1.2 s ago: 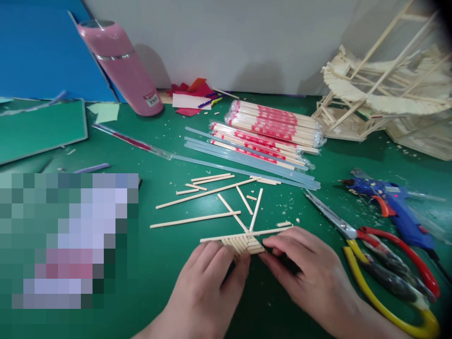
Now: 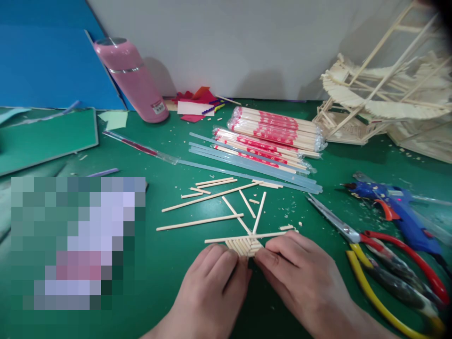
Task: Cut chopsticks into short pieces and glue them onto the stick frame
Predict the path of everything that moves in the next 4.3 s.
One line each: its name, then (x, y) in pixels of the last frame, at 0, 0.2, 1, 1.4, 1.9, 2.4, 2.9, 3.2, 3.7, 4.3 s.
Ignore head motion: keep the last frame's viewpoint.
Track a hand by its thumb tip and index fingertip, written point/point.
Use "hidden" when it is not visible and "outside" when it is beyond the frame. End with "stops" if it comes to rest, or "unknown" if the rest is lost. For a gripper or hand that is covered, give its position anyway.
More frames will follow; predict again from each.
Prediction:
star-shaped stick frame: (250, 242) (250, 242) (250, 242) (251, 242) (251, 239) (252, 239) (255, 250) (257, 255) (259, 261) (255, 260)
short chopstick offcut: (287, 227) (287, 227) (287, 227) (287, 227) (287, 227) (287, 227) (302, 238) (319, 231) (346, 220) hidden
left hand: (244, 265)/(250, 273) (244, 266)/(250, 274) (246, 270)/(253, 270) (247, 271)/(255, 264) (250, 266)/(256, 257) (245, 273)/(256, 263) (229, 252)/(227, 262) (241, 262)/(242, 252) (243, 269)/(246, 251) (236, 261)/(240, 241)
right hand: (265, 258)/(254, 259) (265, 259)/(254, 261) (274, 255)/(270, 253) (275, 254)/(267, 252) (275, 251)/(266, 252) (277, 252)/(276, 258) (337, 227)/(342, 243) (393, 229)/(371, 252) (413, 236)/(388, 221) (335, 256)/(329, 246)

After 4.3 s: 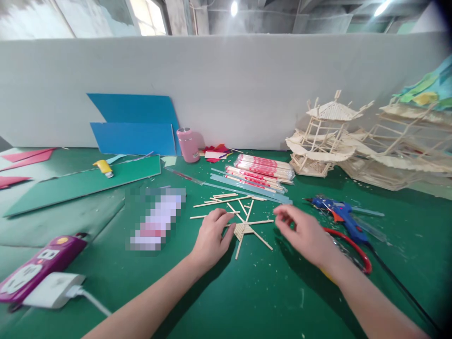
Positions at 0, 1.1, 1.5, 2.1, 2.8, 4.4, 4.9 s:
long wooden chopstick: (202, 217) (202, 217) (202, 217) (227, 219) (213, 214) (224, 231) (226, 232)
blue hot glue gun: (339, 211) (339, 211) (339, 211) (339, 211) (339, 211) (357, 207) (347, 214)
left hand: (234, 225)/(237, 219) (248, 228)/(252, 240) (250, 234)/(252, 242) (226, 212)/(229, 212) (212, 213)/(212, 217) (241, 227)/(247, 225) (239, 228)/(245, 224)
right hand: (281, 221)/(279, 217) (263, 240)/(257, 241) (263, 240)/(257, 242) (261, 235)/(258, 240) (259, 238)/(259, 244) (353, 220)/(355, 222) (345, 219)/(343, 219)

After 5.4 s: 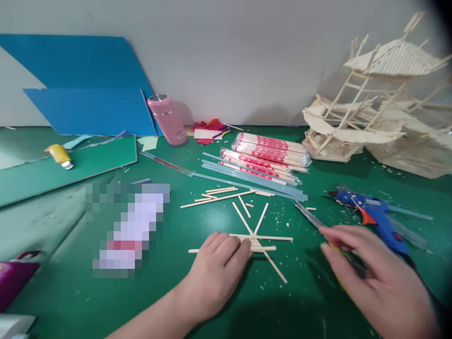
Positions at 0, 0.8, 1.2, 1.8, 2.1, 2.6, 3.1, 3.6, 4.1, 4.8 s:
long wooden chopstick: (233, 250) (253, 258) (349, 212) (265, 259) (264, 258) (263, 256) (264, 254) (269, 254) (267, 254) (286, 252)
red and yellow scissors: (338, 250) (338, 250) (338, 250) (338, 250) (338, 250) (338, 250) (338, 250) (338, 250) (338, 250) (354, 254)
left hand: (244, 257)/(252, 246) (246, 258)/(256, 259) (238, 237)/(238, 248) (246, 257)/(253, 243) (247, 256)/(253, 244) (247, 255)/(253, 247) (249, 253)/(253, 249) (247, 249)/(255, 251) stops
right hand: (313, 254)/(307, 239) (272, 269)/(265, 246) (329, 220)/(313, 211) (273, 261)/(262, 256) (272, 260)/(263, 258) (272, 253)/(263, 256) (268, 252)/(262, 255) (275, 252)/(269, 254) (275, 253)/(268, 257) (350, 289)/(346, 274)

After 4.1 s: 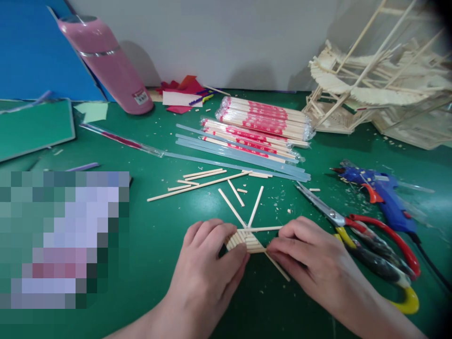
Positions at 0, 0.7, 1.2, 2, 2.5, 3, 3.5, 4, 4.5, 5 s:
star-shaped stick frame: (246, 236) (249, 236) (246, 245) stops
long wooden chopstick: (266, 250) (290, 248) (289, 258) (261, 257) stops
red and yellow scissors: (366, 242) (362, 239) (376, 228) stops
left hand: (241, 250)/(251, 251) (240, 250)/(248, 253) (236, 257)/(247, 261) (240, 261)/(250, 248) (239, 261)/(249, 251) (240, 261)/(248, 250) (241, 263)/(249, 254) (240, 260)/(248, 252) (240, 262)/(247, 252) (242, 258)/(248, 252)
right hand: (277, 251)/(268, 256) (359, 279)/(354, 262) (364, 259)/(367, 241) (273, 261)/(262, 261) (271, 256)/(262, 261) (270, 254)/(268, 265) stops

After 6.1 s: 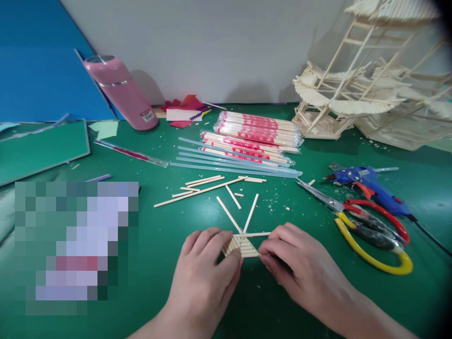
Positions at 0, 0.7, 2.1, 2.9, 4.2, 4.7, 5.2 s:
star-shaped stick frame: (242, 242) (243, 242) (251, 263) stops
long wooden chopstick: (258, 254) (257, 254) (285, 260) (305, 276) (295, 238) (275, 215) (243, 206)
left hand: (234, 255)/(243, 257) (236, 255)/(244, 257) (249, 264)/(254, 257) (300, 256)/(288, 261) (310, 232)/(290, 251) (294, 204)/(276, 222) (253, 197)/(243, 214)
right hand: (266, 253)/(263, 263) (266, 254)/(264, 264) (289, 258)/(291, 271) (308, 254)/(298, 257) (379, 247)/(369, 221) unknown

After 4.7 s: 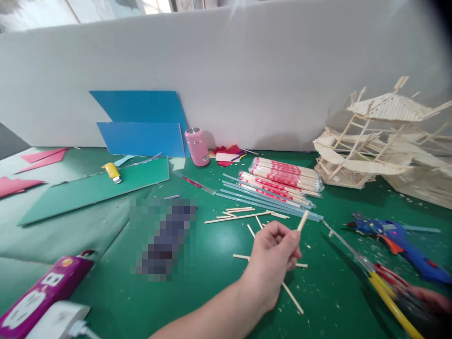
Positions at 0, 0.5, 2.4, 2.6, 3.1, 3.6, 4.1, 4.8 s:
long wooden chopstick: (295, 237) (274, 229) (296, 190) (285, 218) (288, 233) (292, 236) (293, 237) (293, 242)
red and yellow scissors: hidden hidden hidden (369, 296) (348, 295) (329, 294) (333, 302) (329, 303)
left hand: (306, 232)/(296, 243) (281, 224)/(274, 235) (292, 196)/(295, 203) (288, 218)/(288, 229) (290, 235)/(292, 244) (291, 239)/(292, 252) (293, 238)/(297, 252) (296, 244)/(292, 254)

